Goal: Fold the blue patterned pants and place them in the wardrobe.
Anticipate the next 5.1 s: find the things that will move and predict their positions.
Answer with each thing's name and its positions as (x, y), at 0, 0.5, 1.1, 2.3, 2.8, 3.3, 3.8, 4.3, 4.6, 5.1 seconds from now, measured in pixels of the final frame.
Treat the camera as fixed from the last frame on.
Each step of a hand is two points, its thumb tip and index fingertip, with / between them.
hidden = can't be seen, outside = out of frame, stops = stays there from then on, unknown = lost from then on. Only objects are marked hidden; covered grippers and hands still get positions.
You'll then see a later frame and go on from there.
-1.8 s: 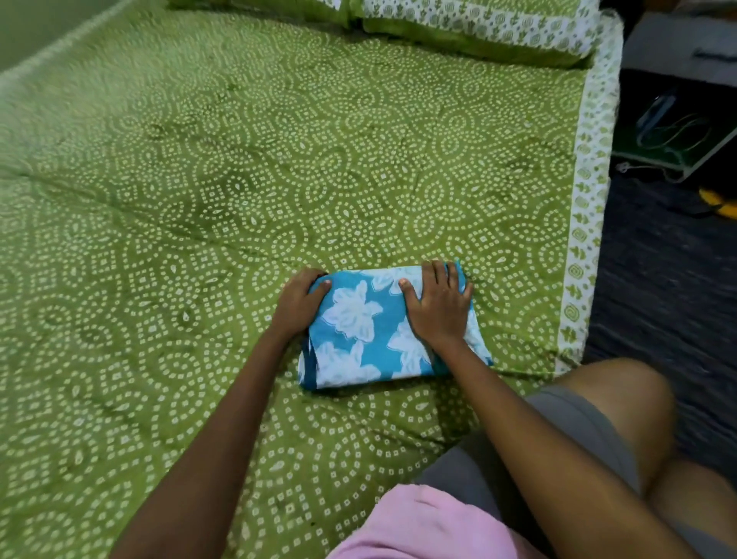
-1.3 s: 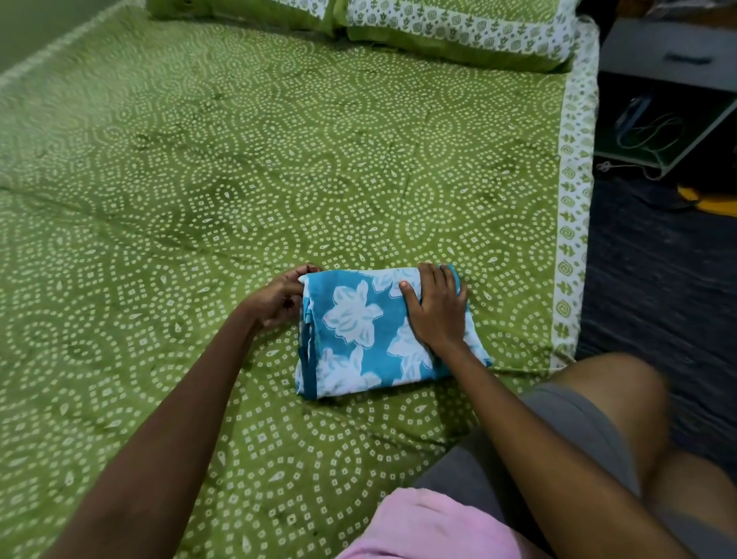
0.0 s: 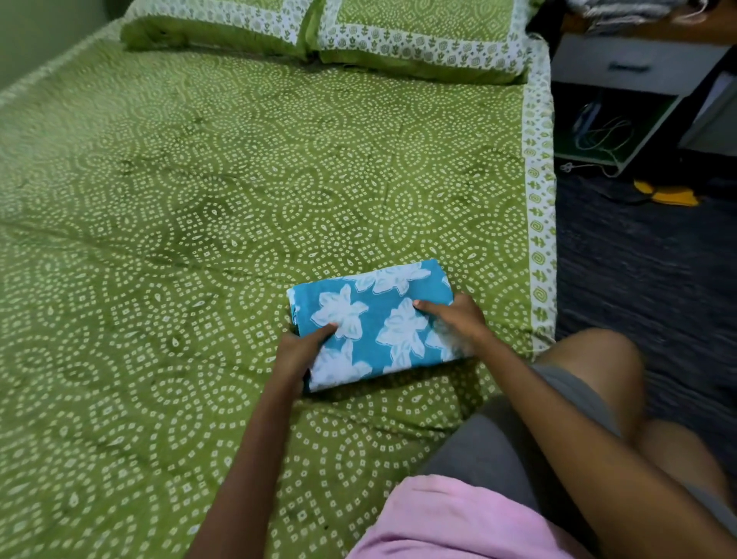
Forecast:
blue floral patterned pants: (378, 323) (389, 235) (382, 301) (464, 255) (641, 206) outside outside outside outside outside
left hand: (335, 326)/(322, 332) (312, 240)/(320, 230) (378, 296)/(374, 275) (411, 227)/(398, 219) (571, 170)/(568, 171) outside outside outside outside outside
right hand: (416, 302)/(432, 308) (451, 224)/(444, 214) (372, 300)/(375, 277) (514, 242)/(513, 237) (681, 207)/(677, 206) outside outside outside outside unknown

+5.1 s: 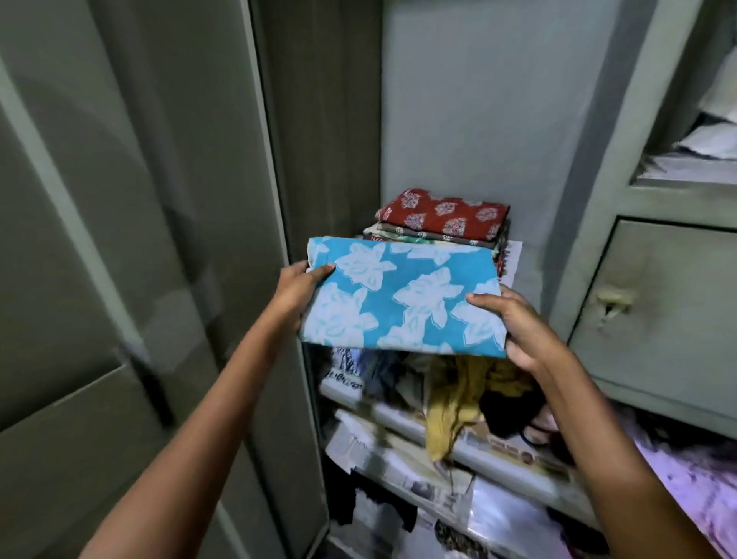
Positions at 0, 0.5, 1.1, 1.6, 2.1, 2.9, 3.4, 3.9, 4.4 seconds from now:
blue floral patterned pants: (403, 295) (439, 194) (453, 197) (451, 201) (448, 213) (446, 202) stops
mirrored wardrobe door: (127, 311) (127, 311) (127, 311) (127, 311) (127, 311) (127, 311) (127, 311) (127, 311) (189, 270)
left hand: (335, 267)/(337, 270) (399, 173)/(395, 175) (422, 179)/(417, 181) (452, 183)/(455, 177) (446, 199)/(437, 185) (432, 243)/(434, 231) (381, 321)/(363, 276) (166, 451)/(178, 371) outside
right hand: (459, 296)/(454, 283) (486, 194)/(493, 191) (498, 198)/(508, 195) (456, 187)/(467, 180) (456, 201)/(484, 195) (439, 246)/(459, 238) (434, 323)/(458, 308) (271, 465)/(283, 445) outside

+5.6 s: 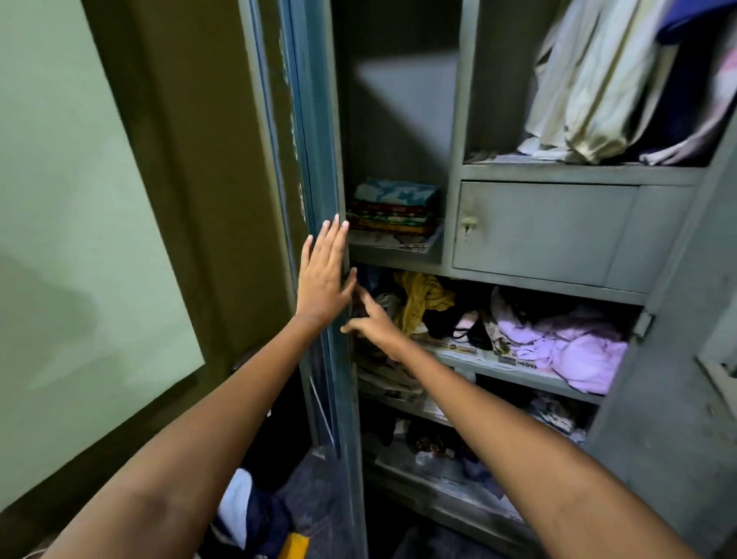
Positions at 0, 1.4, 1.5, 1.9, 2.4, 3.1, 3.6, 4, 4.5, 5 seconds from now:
mirrored wardrobe door: (305, 242) (354, 190) (356, 191) (359, 195) (359, 197) (358, 201) (344, 214) stops
plain teal steel wardrobe door: (685, 346) (685, 346) (685, 346) (685, 346) (685, 346) (685, 346) (685, 346) outside outside (619, 293)
left hand: (353, 269)/(342, 222) (457, 187)/(434, 159) (457, 187)/(434, 160) (458, 187)/(435, 159) (461, 189)/(437, 160) (455, 212)/(436, 177) (518, 330)/(508, 296) outside outside (547, 345)/(532, 327)
right hand: (343, 329)/(355, 284) (454, 245)/(453, 249) (455, 244)/(454, 249) (427, 261)/(448, 237) (427, 272)/(446, 238) (485, 306)/(507, 272) (522, 386)/(541, 344) outside (691, 535)/(713, 493) (538, 414)/(559, 366)

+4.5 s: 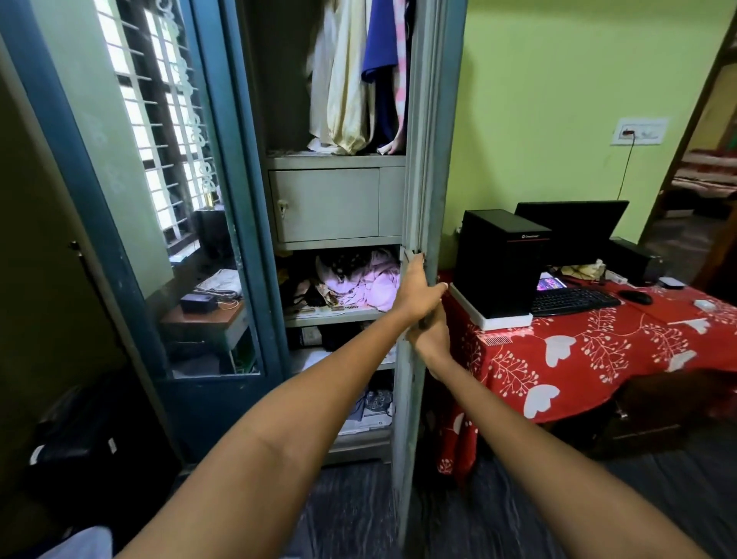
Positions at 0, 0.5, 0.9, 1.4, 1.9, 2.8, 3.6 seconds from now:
plain teal steel wardrobe door: (426, 231) (371, 225) (345, 214) (338, 210) (344, 194) (337, 200) (343, 197)
left hand: (444, 286)/(431, 258) (339, 259)/(329, 253) (282, 243)/(278, 237) (276, 218)/(247, 191) (273, 159)/(252, 124) (277, 152)/(256, 128) (280, 159)/(260, 135)
right hand: (405, 315)/(416, 302) (344, 302)/(349, 273) (317, 281)/(316, 262) (300, 266)/(300, 249) (304, 288)/(306, 269) (290, 252)/(295, 248) (298, 267)/(291, 254)

